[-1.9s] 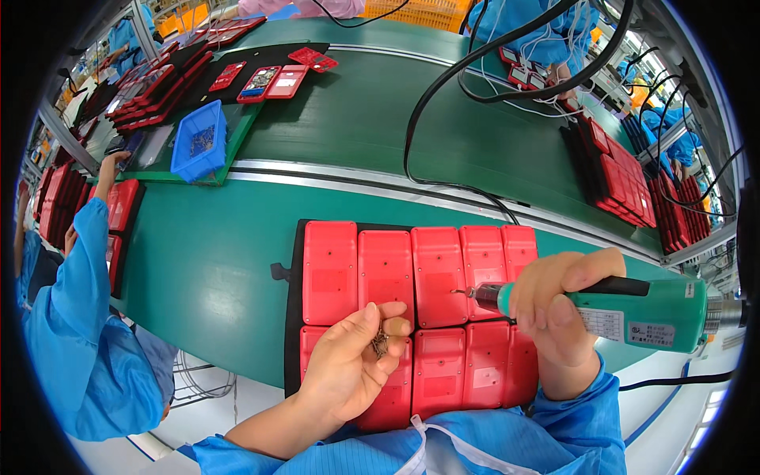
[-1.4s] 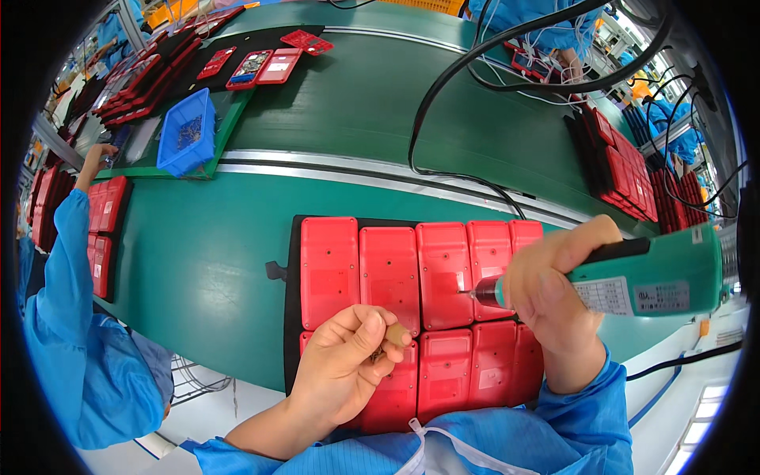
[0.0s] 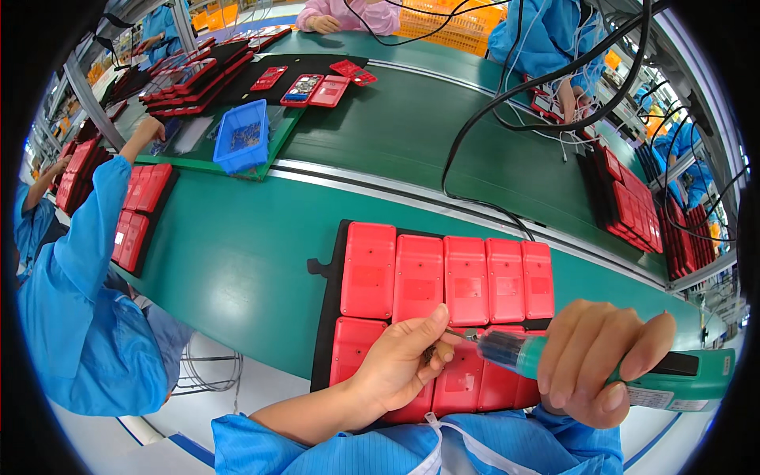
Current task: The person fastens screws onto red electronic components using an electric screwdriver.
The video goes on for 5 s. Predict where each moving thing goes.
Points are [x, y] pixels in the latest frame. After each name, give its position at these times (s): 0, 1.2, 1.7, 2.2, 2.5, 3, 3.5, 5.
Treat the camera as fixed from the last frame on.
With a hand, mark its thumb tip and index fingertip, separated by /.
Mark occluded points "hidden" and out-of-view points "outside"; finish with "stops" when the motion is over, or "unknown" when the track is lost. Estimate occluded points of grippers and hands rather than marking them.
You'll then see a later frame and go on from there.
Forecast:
green electric screwdriver: [617, 370] [550, 299] [539, 266] [629, 355] [594, 374] [564, 386] [493, 285] [434, 256]
handful of small screws: [427, 353] [379, 379] [360, 368] [385, 358] [379, 359] [379, 363] [310, 332] [310, 331]
left hand: [434, 306]/[452, 339] [386, 347]/[409, 351] [361, 325]/[385, 342] [385, 314]/[406, 330] [381, 314]/[404, 333] [385, 316]/[394, 347] [301, 309]/[318, 287] [303, 301]/[317, 296]
right hand: [617, 395]/[636, 358] [479, 307]/[505, 273] [456, 286]/[481, 266] [618, 372]/[632, 310] [562, 391]/[599, 334] [541, 426]/[574, 368] [444, 299]/[476, 253] [413, 286]/[438, 244]

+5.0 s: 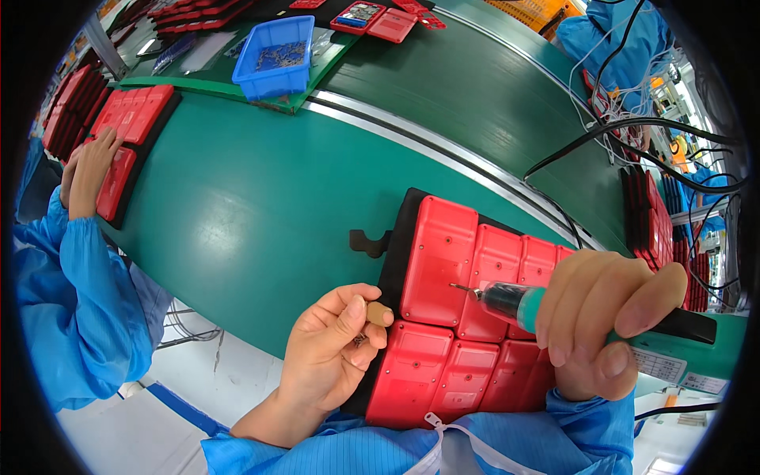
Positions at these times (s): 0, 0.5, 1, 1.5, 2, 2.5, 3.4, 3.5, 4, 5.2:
green electric screwdriver: [641, 336] [632, 323] [622, 308] [637, 301] hidden hidden outside outside outside hidden
handful of small screws: [359, 338] [360, 336] [364, 339] [375, 368] [409, 393] [407, 408] [325, 396] [322, 405] [372, 438] [401, 429]
left hand: [352, 297]/[372, 292] [352, 298]/[370, 296] [353, 300]/[380, 308] [361, 314]/[393, 337] [406, 346]/[430, 372] [414, 360]/[436, 388] [319, 374]/[339, 350] [309, 381]/[329, 362] [377, 407]/[408, 415] [400, 403]/[422, 409]

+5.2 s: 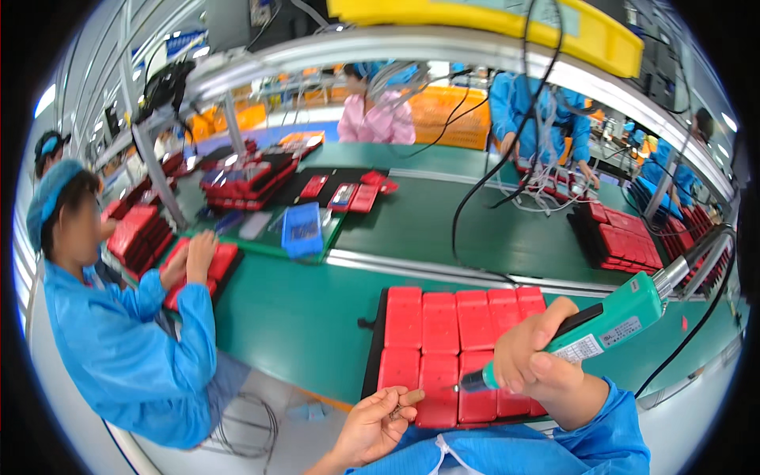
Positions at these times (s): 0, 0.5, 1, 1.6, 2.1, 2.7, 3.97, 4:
green electric screwdriver: [576, 340] [612, 293] [579, 259] [597, 272] [613, 279] [616, 281] [616, 306] [617, 308]
handful of small screws: [395, 412] hidden hidden hidden [477, 361] [474, 365] [474, 382] [474, 385]
left hand: [390, 389]/[406, 395] [420, 343]/[436, 357] [435, 331]/[441, 353] [445, 346]/[454, 350] [470, 332]/[484, 346] [469, 333]/[482, 348] [478, 349]/[487, 371] [480, 353]/[489, 374]
right hand: [534, 363]/[545, 334] [585, 308]/[584, 295] [571, 247]/[569, 255] [592, 260]/[588, 263] [595, 281]/[596, 270] [598, 289]/[601, 276] [601, 318]/[605, 302] [604, 323]/[606, 308]

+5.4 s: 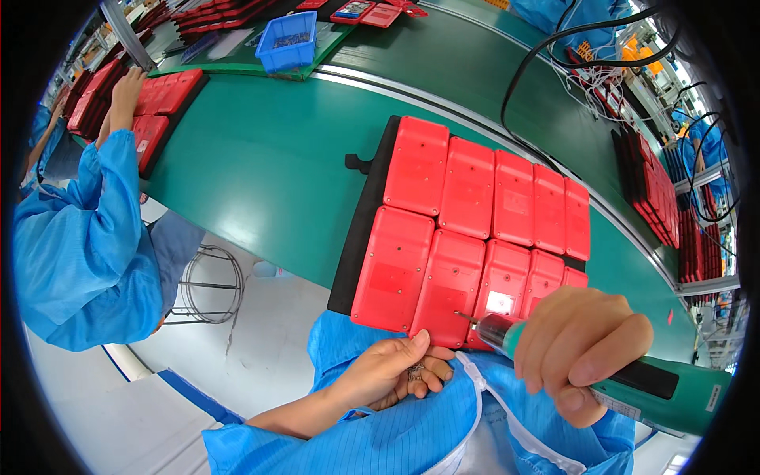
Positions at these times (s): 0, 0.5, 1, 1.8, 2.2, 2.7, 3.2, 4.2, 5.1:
green electric screwdriver: [606, 374] [596, 364] [618, 348] [687, 391] [687, 376] [691, 353] [688, 345] [683, 355] [637, 369]
handful of small screws: [414, 372] [415, 372] [414, 368] [462, 351] [482, 332] hidden hidden hidden [456, 375]
left hand: [419, 329]/[449, 356] [423, 329]/[452, 357] [422, 331]/[447, 349] [479, 307]/[486, 326] [498, 295]/[507, 313] [515, 346]/[503, 346] [516, 341]/[504, 342] [503, 368]/[499, 349] [475, 333]/[494, 356]
right hand: [548, 397]/[581, 370] [512, 366]/[551, 349] [523, 355]/[552, 337] [676, 398]/[688, 372] [675, 380]/[688, 356] [680, 355]/[683, 335] [677, 346]/[681, 326] [688, 360]/[690, 342] [594, 383]/[621, 368]

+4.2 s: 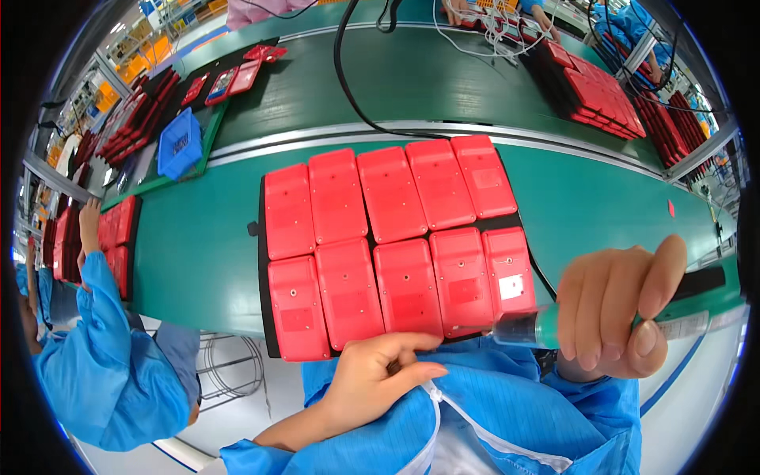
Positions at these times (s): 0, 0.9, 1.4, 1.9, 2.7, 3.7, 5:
green electric screwdriver: [641, 318] [535, 369] [509, 381] [487, 374] [640, 331] [650, 318] [653, 337]
handful of small screws: hidden [406, 384] [407, 384] [408, 382] [400, 375] [430, 335] [446, 343]
left hand: [436, 370]/[433, 350] [404, 342]/[446, 354] [404, 342]/[446, 354] [404, 341]/[446, 355] [392, 338]/[419, 348] [424, 276]/[462, 323] [442, 287]/[461, 349]
right hand: [650, 327]/[653, 290] [484, 390]/[501, 375] [460, 403]/[479, 381] [430, 382]/[450, 360] [627, 349]/[639, 301] [659, 352]/[660, 311] [658, 377]/[668, 338]

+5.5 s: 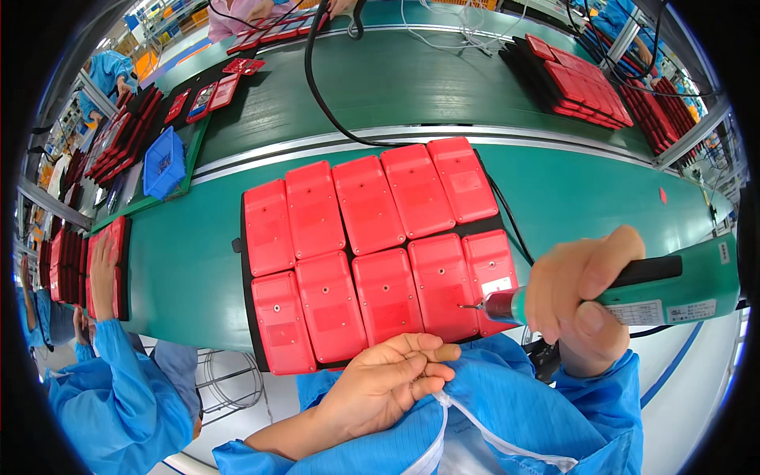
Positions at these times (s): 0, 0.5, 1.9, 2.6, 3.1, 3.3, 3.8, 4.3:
green electric screwdriver: [623, 294] [608, 308] [658, 365] [658, 350] [656, 324] [645, 321] [647, 323] hidden
handful of small screws: [420, 376] [412, 381] [428, 356] [437, 340] [451, 317] [452, 316] [455, 327] [463, 325]
left hand: [416, 351]/[439, 342] [412, 346]/[441, 341] [434, 310]/[450, 328] [431, 292]/[470, 306] [445, 274]/[478, 270] [447, 273]/[479, 269] [454, 284]/[475, 293] [457, 277]/[475, 303]
right hand: [572, 320]/[598, 275] [549, 329]/[575, 288] [668, 405]/[679, 365] [679, 380]/[687, 345] [653, 355]/[662, 319] [637, 352]/[648, 316] [659, 348]/[666, 317] unknown

